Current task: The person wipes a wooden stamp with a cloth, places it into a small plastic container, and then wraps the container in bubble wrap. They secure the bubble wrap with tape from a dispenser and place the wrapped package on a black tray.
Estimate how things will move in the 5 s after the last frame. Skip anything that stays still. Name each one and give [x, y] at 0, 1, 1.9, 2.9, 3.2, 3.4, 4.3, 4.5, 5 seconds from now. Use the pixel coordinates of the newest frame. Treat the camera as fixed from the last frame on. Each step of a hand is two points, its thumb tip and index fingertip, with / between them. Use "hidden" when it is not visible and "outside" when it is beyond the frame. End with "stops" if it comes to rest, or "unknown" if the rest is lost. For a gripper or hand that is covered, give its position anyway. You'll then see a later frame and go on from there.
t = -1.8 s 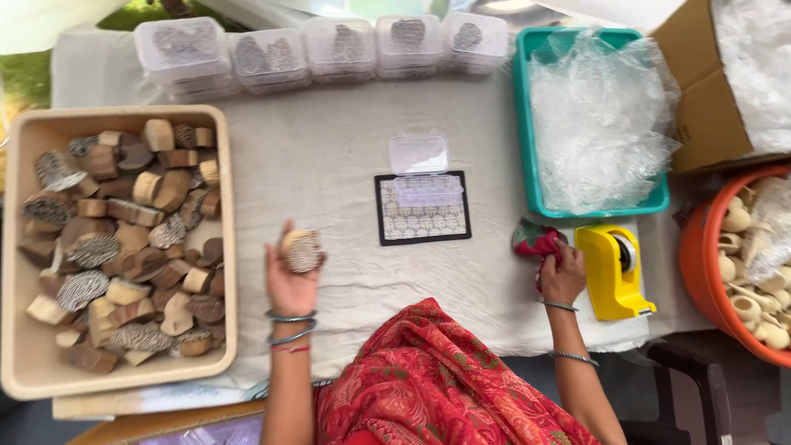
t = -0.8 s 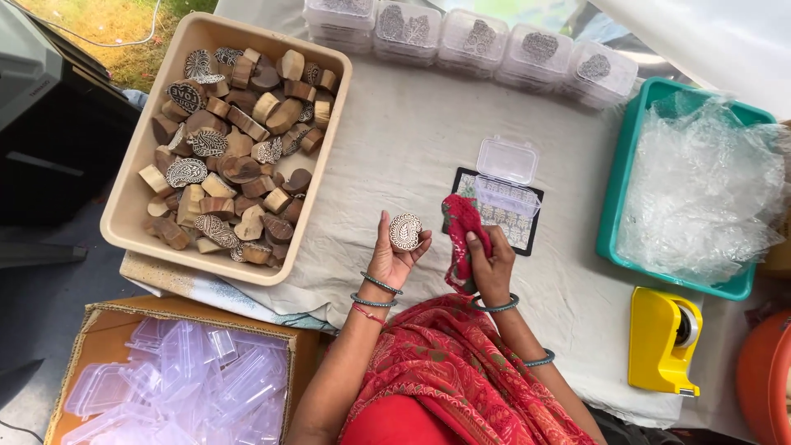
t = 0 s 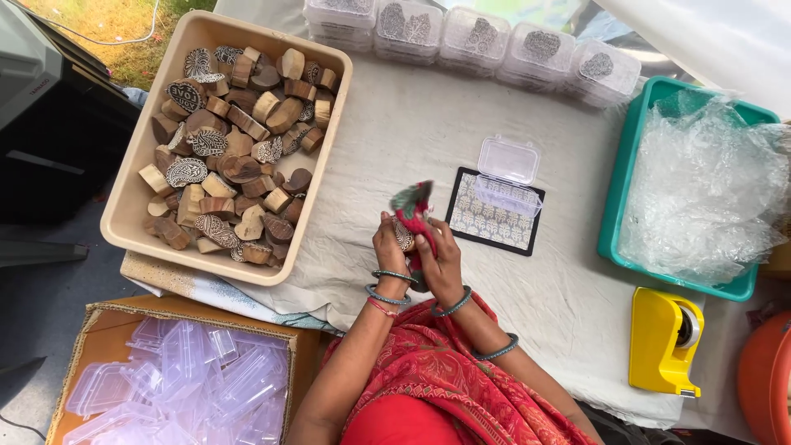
carved wooden stamp: [403, 235] [460, 215] [469, 216] [532, 226] [541, 198] [517, 206] stops
red and green cloth: [415, 218] [483, 216] [495, 246] [595, 272] stops
small clear plastic container: [507, 187] [507, 187] [507, 187] [507, 187] [502, 200] [494, 212] [506, 208] [504, 213] [504, 214]
left hand: [383, 216]/[405, 221] [461, 217]/[458, 210] [464, 215]/[453, 214] [498, 227]/[497, 214] [484, 228]/[482, 214] [474, 234]/[473, 224] [469, 237]/[467, 198] [460, 228]/[457, 188] [477, 235]/[479, 207]
right hand: [429, 233]/[425, 223] [477, 246]/[487, 225] [492, 256]/[499, 236] [509, 247]/[532, 207] [526, 217]/[546, 178] [508, 228]/[514, 190] [555, 184]/[563, 169] [544, 214]/[540, 209] [517, 242]/[519, 230]

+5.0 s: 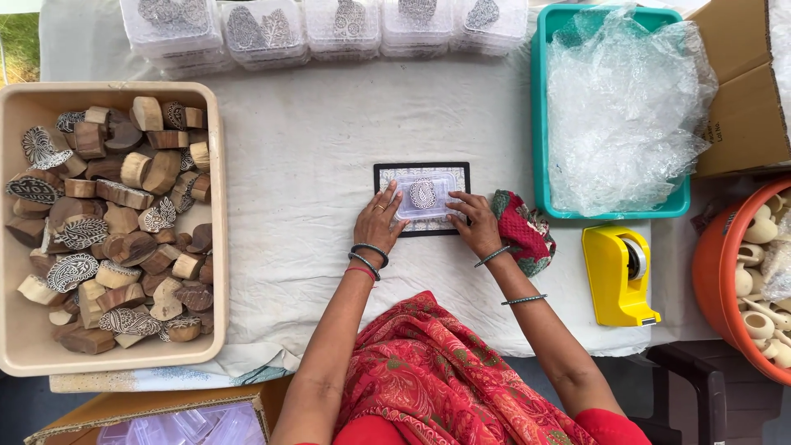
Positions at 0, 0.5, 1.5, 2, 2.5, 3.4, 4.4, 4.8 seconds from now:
small clear plastic container: [426, 197] [427, 195] [424, 194] [427, 196] [415, 181] [419, 187] stops
bubble wrap sheet: hidden hidden hidden hidden hidden [542, 140] [432, 172] [380, 178]
left hand: [409, 222]/[401, 193] [410, 227]/[403, 191] [407, 220]/[400, 190] [412, 226]/[402, 187] [412, 227]/[407, 195] [500, 163]/[491, 147] [371, 200]/[378, 192] [307, 204]/[309, 199]
right hand: [449, 219]/[448, 207] [447, 218]/[447, 199] [441, 220]/[445, 172] [442, 220]/[449, 176] [584, 144]/[602, 124] [497, 209]/[502, 178] [602, 136]/[639, 93] [536, 133]/[537, 120]

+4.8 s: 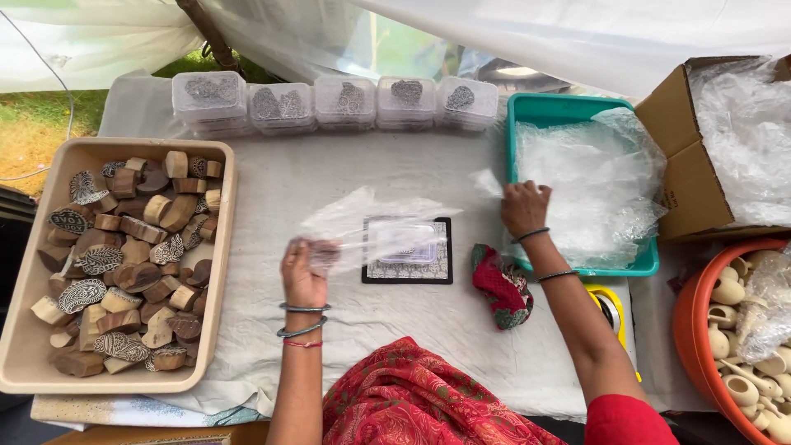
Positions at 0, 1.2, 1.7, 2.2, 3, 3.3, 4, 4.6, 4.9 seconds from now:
bubble wrap sheet: [368, 227] [352, 286] [403, 280] [404, 279] [402, 299] [411, 264] [402, 232] [406, 232] [409, 237]
left hand: [303, 245]/[305, 241] [297, 321]/[290, 310] [360, 284]/[330, 268] [355, 277]/[343, 277] [349, 325]/[350, 277] [346, 301]/[344, 248] [354, 258]/[359, 215] [400, 259]/[405, 212] [392, 261]/[398, 211]
right hand: [509, 199]/[510, 189] [393, 326]/[381, 318] [420, 340]/[413, 319] [415, 351]/[407, 331] [444, 313]/[466, 287] [465, 276]/[470, 266] [417, 234]/[429, 206] [403, 264]/[410, 214] [414, 270]/[426, 209]

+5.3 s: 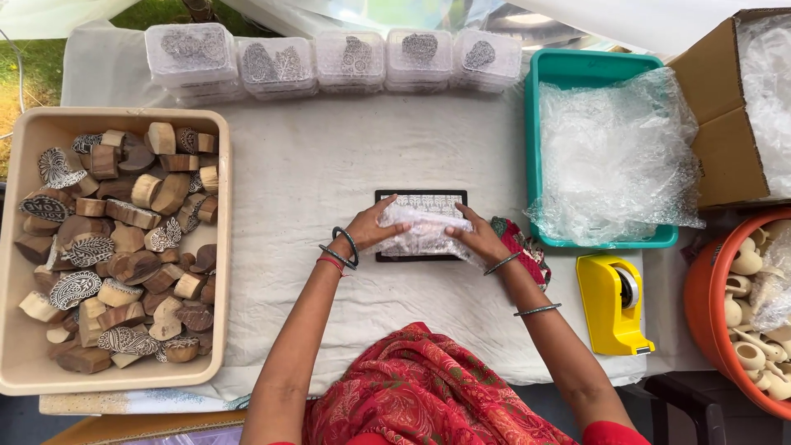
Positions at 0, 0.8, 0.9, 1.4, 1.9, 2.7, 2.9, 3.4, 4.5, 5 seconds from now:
left hand: [406, 234]/[394, 199] [382, 210]/[379, 182] [409, 223]/[404, 189] [415, 233]/[403, 213] [405, 242]/[407, 222] [388, 236]/[384, 216] [417, 244]/[412, 211] [416, 247]/[409, 217] [404, 240]/[403, 222] [407, 247]/[406, 226]
right hand: [444, 236]/[456, 206] [448, 214]/[445, 184] [434, 222]/[427, 194] [431, 241]/[430, 221] [429, 230]/[435, 223] [433, 233]/[416, 215] [432, 234]/[418, 212] [431, 237]/[420, 217] [423, 241]/[412, 222] [423, 244]/[416, 221]

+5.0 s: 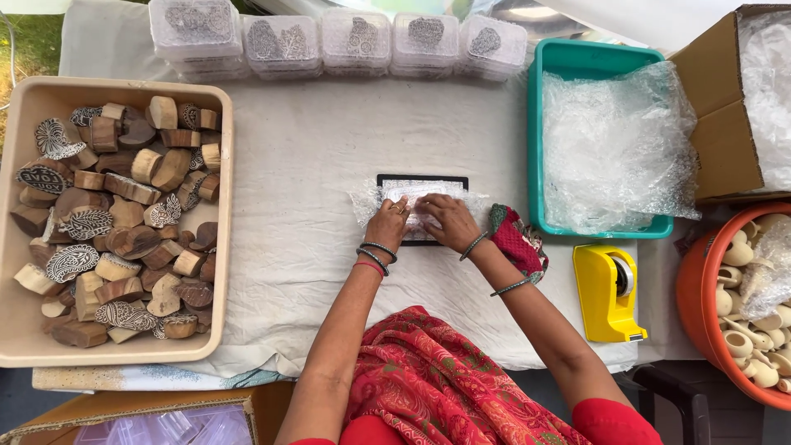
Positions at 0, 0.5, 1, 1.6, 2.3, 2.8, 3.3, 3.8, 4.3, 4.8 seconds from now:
left hand: [409, 228]/[408, 207] [414, 229]/[411, 211] [412, 230]/[411, 191] [411, 229]/[410, 202] [414, 232]/[409, 190] [411, 231]/[404, 204] [380, 230]/[373, 220] [403, 230]/[406, 209] [400, 217]/[398, 205] [400, 220]/[409, 201]
right hand: [426, 225]/[420, 201] [420, 216]/[431, 183] [437, 207]/[436, 188] [432, 219]/[433, 198] [426, 236]/[429, 205] [415, 234]/[409, 199] [412, 232]/[405, 202] [414, 232]/[407, 204] [417, 226]/[419, 217] [434, 216]/[434, 199]

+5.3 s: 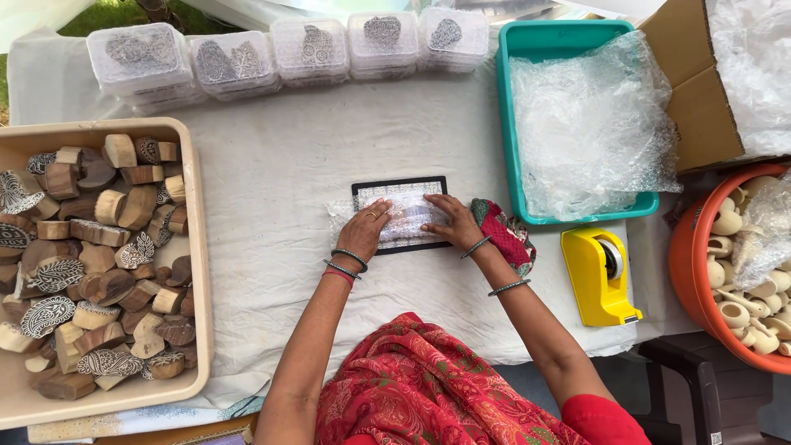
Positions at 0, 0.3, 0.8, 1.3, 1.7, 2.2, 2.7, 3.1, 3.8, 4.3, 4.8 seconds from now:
left hand: [377, 224]/[389, 217] [378, 221]/[389, 217] [379, 222]/[391, 210] [378, 222]/[401, 203] [380, 222]/[401, 203] [379, 220]/[400, 201] [377, 217]/[396, 204] stops
right hand: [421, 229]/[425, 195] [418, 219]/[427, 195] [416, 230]/[414, 203] [420, 225]/[417, 205] [425, 218]/[412, 194] [431, 234]/[423, 209] [412, 234]/[412, 206] [416, 223]/[413, 209] [390, 223]/[416, 188] [390, 218]/[415, 186] [566, 281]/[575, 277]

